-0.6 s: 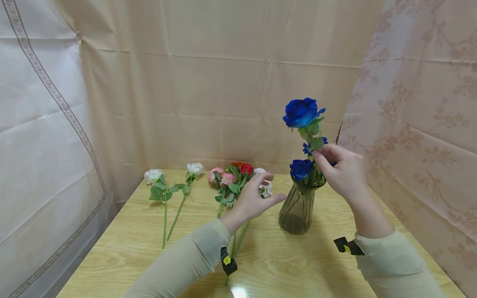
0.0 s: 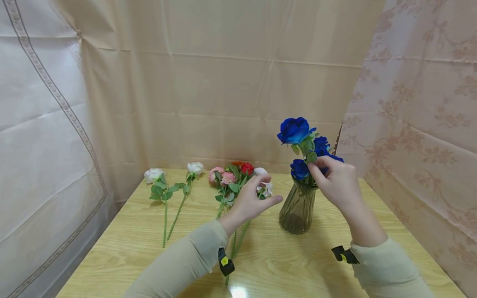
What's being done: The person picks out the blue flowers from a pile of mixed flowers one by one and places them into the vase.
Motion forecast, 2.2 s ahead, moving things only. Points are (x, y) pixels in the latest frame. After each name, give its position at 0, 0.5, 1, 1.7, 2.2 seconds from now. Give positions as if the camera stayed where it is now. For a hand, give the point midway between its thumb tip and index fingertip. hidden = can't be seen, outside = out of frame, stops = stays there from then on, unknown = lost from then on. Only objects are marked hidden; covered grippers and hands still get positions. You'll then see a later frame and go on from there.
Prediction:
blue rose with leafy stem: (297, 136) (297, 147) (299, 145) (301, 152) (299, 155)
right hand: (311, 167) (311, 171) (311, 166) (311, 180) (313, 178)

